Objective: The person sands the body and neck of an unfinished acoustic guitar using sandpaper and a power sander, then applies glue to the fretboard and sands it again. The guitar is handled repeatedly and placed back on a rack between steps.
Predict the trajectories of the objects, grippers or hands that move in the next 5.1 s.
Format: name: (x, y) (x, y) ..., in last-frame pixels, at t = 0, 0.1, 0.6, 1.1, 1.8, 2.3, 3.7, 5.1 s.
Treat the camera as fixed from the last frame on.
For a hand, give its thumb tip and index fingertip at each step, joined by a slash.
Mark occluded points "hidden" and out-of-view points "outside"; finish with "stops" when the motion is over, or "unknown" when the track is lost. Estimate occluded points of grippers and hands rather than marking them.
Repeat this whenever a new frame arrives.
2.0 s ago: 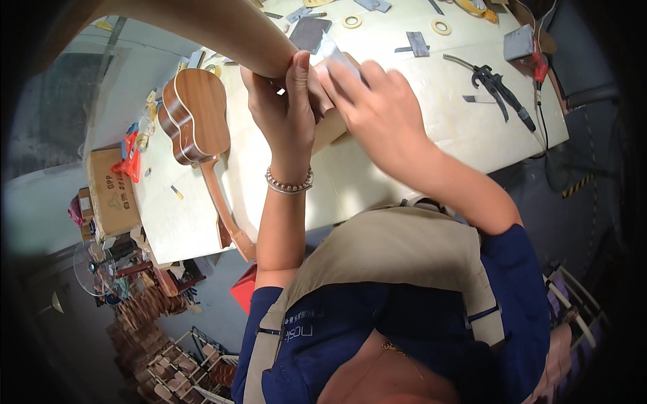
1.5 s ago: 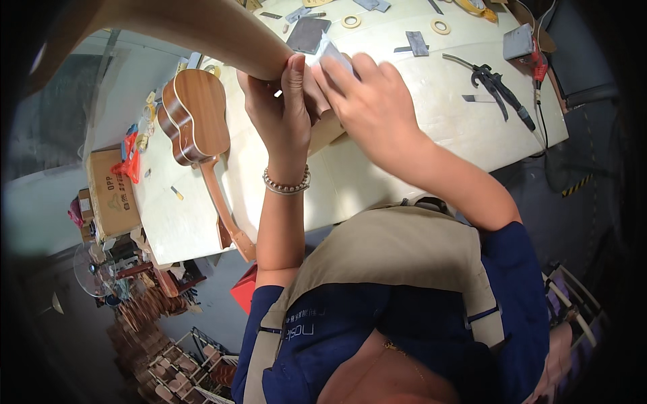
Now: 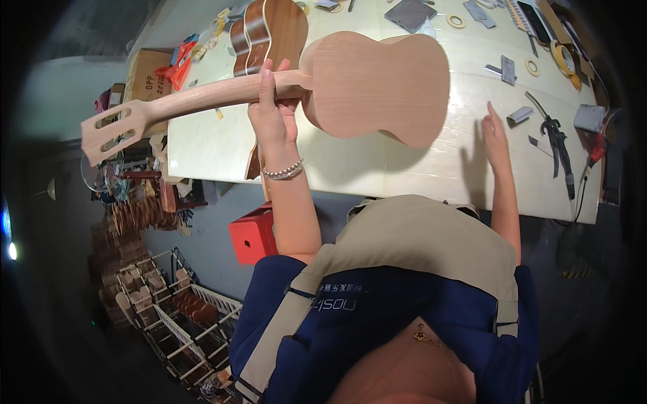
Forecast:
unfinished pale wooden guitar: (354, 88) (364, 97) (375, 102) (380, 97) (374, 97) (372, 94) (408, 123) (406, 127)
left hand: (265, 72)/(269, 62) (268, 88)/(276, 76) (260, 105)/(275, 94) (257, 105)/(267, 106) (256, 109)/(270, 96) (255, 105)/(273, 93) (266, 113)/(308, 62) (266, 119)/(235, 79)
right hand: (481, 117)/(487, 103) (481, 112)/(456, 103) (485, 119)/(456, 103) (497, 119)/(461, 86) (504, 127)/(458, 75) (504, 109)/(459, 84) (477, 116)/(462, 103) (456, 126)/(422, 131)

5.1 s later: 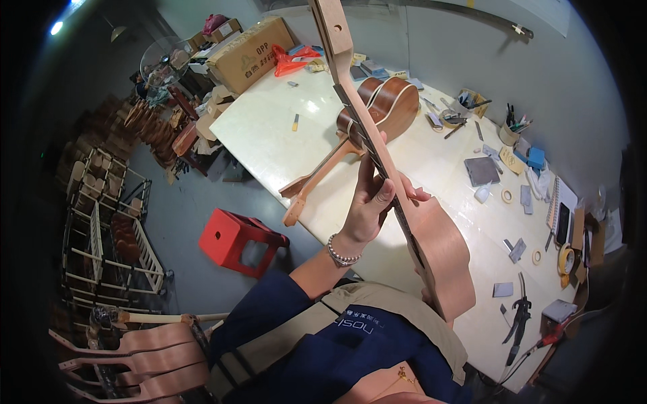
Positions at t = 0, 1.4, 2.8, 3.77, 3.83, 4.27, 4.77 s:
unfinished pale wooden guitar: (435, 247) (299, 284) (231, 398) (182, 397) (183, 396) (186, 401) hidden
left hand: (392, 182)/(382, 134) (272, 266)/(257, 250) outside (115, 393)/(113, 402) (117, 392)/outside unknown
right hand: (458, 269)/(431, 258) (428, 252)/(396, 260) (346, 279)/(335, 296) (353, 283)/(346, 295) (351, 285)/(344, 295) (347, 288)/(343, 299) (383, 287)/(374, 289)

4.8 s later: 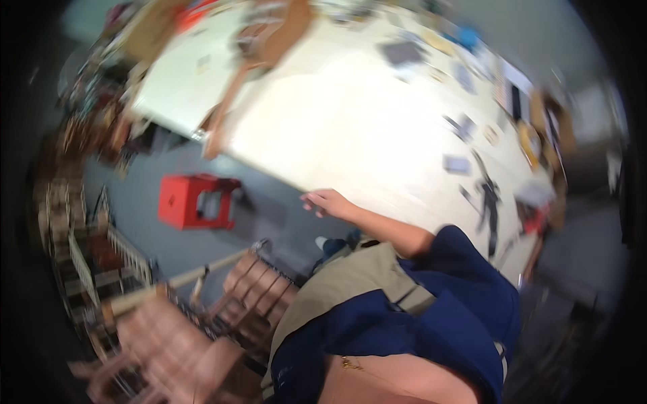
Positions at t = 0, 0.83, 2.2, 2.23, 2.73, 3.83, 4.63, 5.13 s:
unfinished pale wooden guitar: (260, 398) (422, 120) (374, 132) (372, 135) (344, 146) (348, 127) (337, 165) (365, 121)
left hand: (159, 339)/(150, 341) (138, 175)/(139, 165) (274, 99)/(286, 91) (274, 100)/(286, 92) (219, 146)/(241, 124) (200, 131)/(215, 118) (219, 117)/(240, 109) (269, 110)/(235, 68)
right hand: (306, 191)/(300, 197) (449, 103)/(458, 94) (448, 158)/(429, 146) (450, 159)/(430, 147) (437, 159)/(416, 142) (457, 151)/(425, 121) (436, 152)/(416, 159) (406, 171)/(411, 152)

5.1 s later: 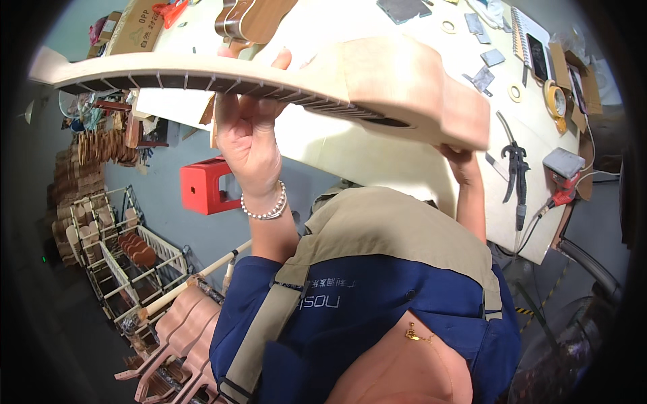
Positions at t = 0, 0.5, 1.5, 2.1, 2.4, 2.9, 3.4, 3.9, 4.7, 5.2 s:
unfinished pale wooden guitar: (389, 91) (398, 99) (417, 108) (383, 101) (405, 95) (455, 91) (470, 109) (464, 112) (467, 118) (466, 118)
thin metal scraper blade: (495, 165) (495, 165) (495, 165) (490, 159) (494, 153) (482, 89) (481, 102) (478, 112) (483, 113) (478, 113)
left hand: (264, 96)/(221, 54) (329, 97)/(256, 36) (392, 107)/(374, 52) (313, 12)/(330, 17) (388, 5)/outside (432, 65)/(368, 2) (467, 116)/(395, 28) (470, 121)/(390, 41) (477, 131)/(400, 50) (471, 129)/(395, 45)
right hand: (438, 145)/(443, 123) (413, 149)/(419, 126) (401, 154)/(405, 130) (488, 161)/(495, 155) (496, 160)/(501, 159) (477, 113)/(482, 103) (469, 139)/(477, 124) (471, 132)/(477, 126) (473, 136)/(479, 130) (469, 140)/(476, 127)

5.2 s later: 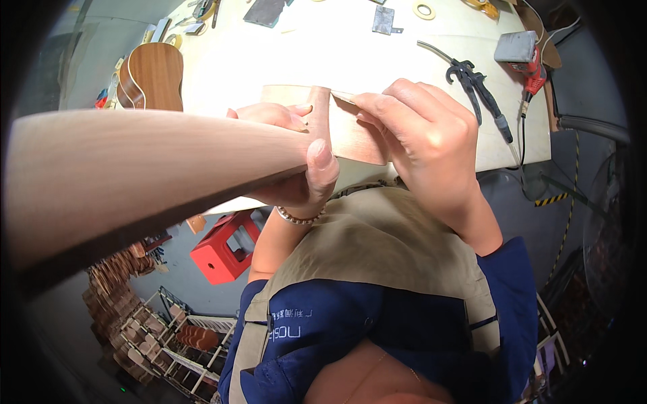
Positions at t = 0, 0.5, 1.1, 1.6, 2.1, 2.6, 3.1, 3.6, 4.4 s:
unfinished pale wooden guitar: (326, 124) (325, 124) (325, 124) (279, 134) (275, 154) (268, 177) (273, 173) (267, 185) (282, 180)
thin metal scraper blade: (346, 98) (349, 97) (347, 98) (421, 81) (438, 81) stops
right hand: (376, 117)/(370, 101) (374, 109)/(374, 100) (374, 110)/(374, 101) (427, 86)/(432, 78) (390, 96)/(358, 102) (379, 100)/(352, 109) (373, 99)/(348, 106) (341, 128)/(322, 116) (320, 169)/(290, 142)

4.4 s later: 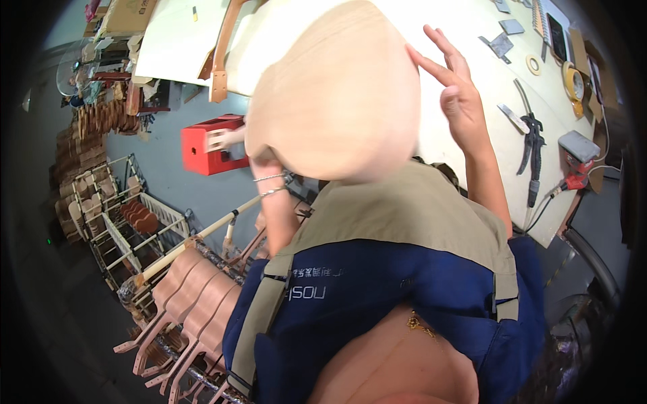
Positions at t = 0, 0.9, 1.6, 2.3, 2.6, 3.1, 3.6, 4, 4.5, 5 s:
unfinished pale wooden guitar: (329, 101) (341, 91) (428, 58) (455, 64) (421, 46) (397, 67) (391, 69) (389, 69) (384, 71) (333, 61)
left hand: (252, 127)/(264, 113) (211, 79)/(228, 58) (410, 2)/outside (475, 3)/outside outside (292, 15)/(292, 11) (266, 36)/(275, 28) (253, 55)/(267, 44) (243, 58)/(267, 44) outside
right hand: (414, 96)/(408, 56) (427, 119)/(445, 67) (426, 107)/(457, 54) (441, 103)/(469, 61) (481, 85)/(504, 65) (498, 105)/(476, 85) (511, 113)/(480, 84) (514, 107)/(477, 71) (500, 106)/(467, 75) (509, 45)/(514, 59)

